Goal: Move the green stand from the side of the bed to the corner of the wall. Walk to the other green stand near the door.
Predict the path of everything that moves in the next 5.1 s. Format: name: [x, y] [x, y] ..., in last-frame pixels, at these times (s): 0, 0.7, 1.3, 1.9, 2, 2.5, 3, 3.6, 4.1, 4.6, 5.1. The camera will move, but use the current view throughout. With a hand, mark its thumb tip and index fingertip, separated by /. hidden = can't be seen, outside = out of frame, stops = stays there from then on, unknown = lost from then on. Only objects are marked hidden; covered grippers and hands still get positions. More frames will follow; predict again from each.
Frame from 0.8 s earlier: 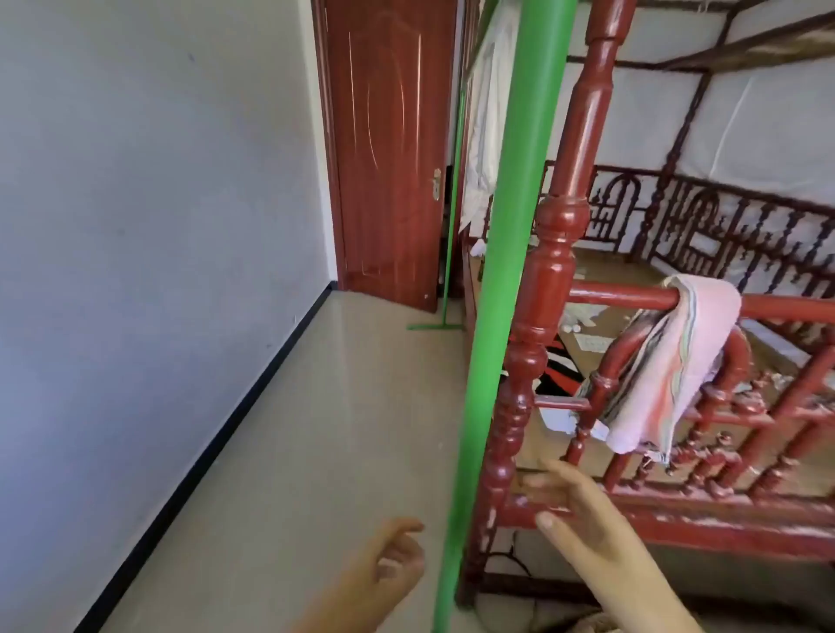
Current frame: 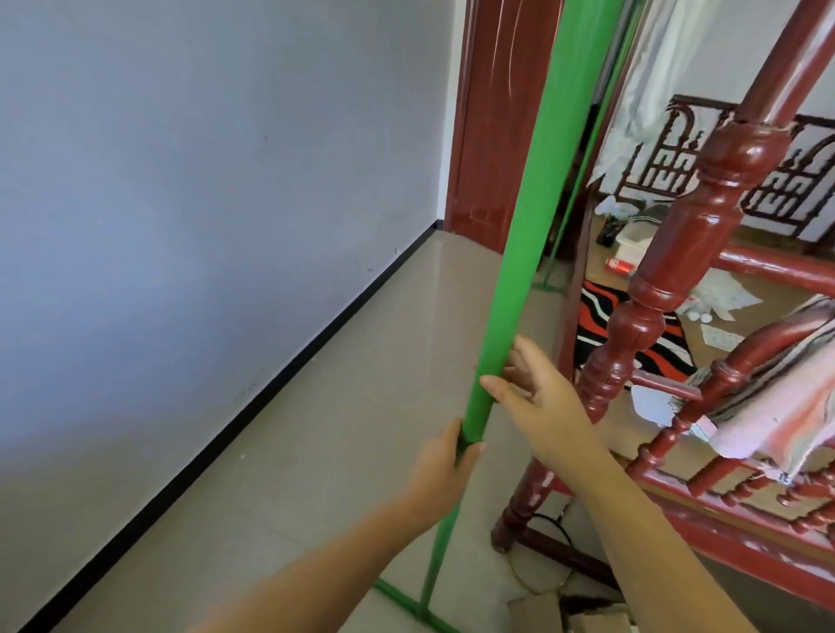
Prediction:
green pole stand with T-shaped base: [497, 346] [166, 272] outside outside outside [151, 588] stops
left hand: [483, 440]/[478, 434] [216, 370]/[210, 378] [5, 363]/[10, 366] outside outside outside [102, 446]/[102, 416] [341, 379]/[347, 358] [417, 255]/[423, 243] [490, 215]/[494, 205] [521, 180]/[524, 173]
right hand: [478, 376]/[479, 341] [152, 302]/[150, 283] outside outside outside outside [294, 452]/[323, 427] [474, 420]/[501, 400] [506, 264]/[525, 271] [573, 230]/[583, 218] [588, 195]/[597, 190]

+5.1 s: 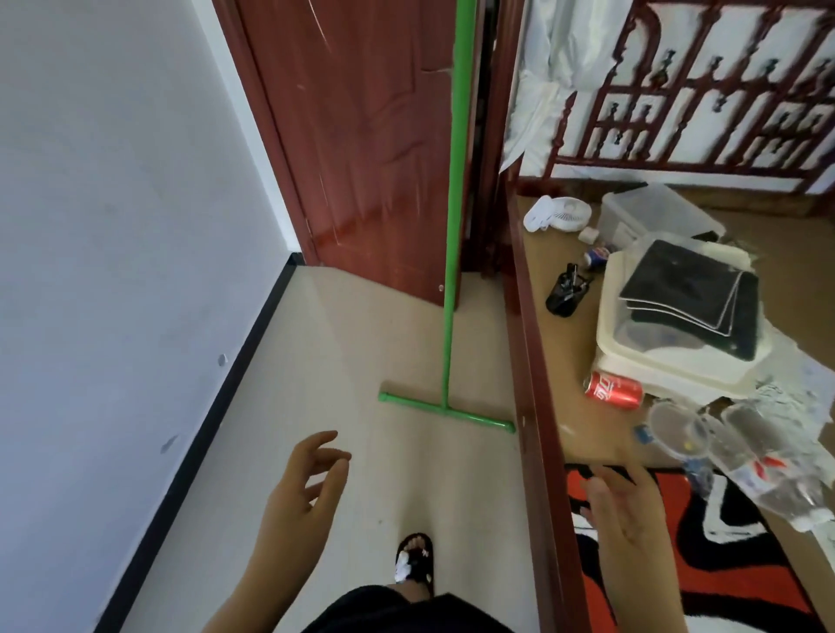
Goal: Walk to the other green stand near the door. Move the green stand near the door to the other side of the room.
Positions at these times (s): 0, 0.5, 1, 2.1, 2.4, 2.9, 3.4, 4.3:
green pole stand with T-shaped base: [455, 209] [455, 209] [404, 198] [191, 259] [159, 284] [85, 289] [58, 316] [74, 309]
left hand: [342, 468]/[347, 441] [409, 255]/[414, 233] [459, 169]/[449, 167] [289, 157]/[288, 160] [271, 149]/[264, 156] [204, 147]/[198, 152] [155, 143]/[150, 148] [169, 145]/[154, 152]
right hand: [587, 480]/[609, 441] [553, 262]/[563, 246] [441, 130]/[432, 119] [273, 125]/[262, 127] [258, 117]/[249, 118] [187, 113]/[177, 114] [142, 103]/[120, 105] [158, 101]/[137, 106]

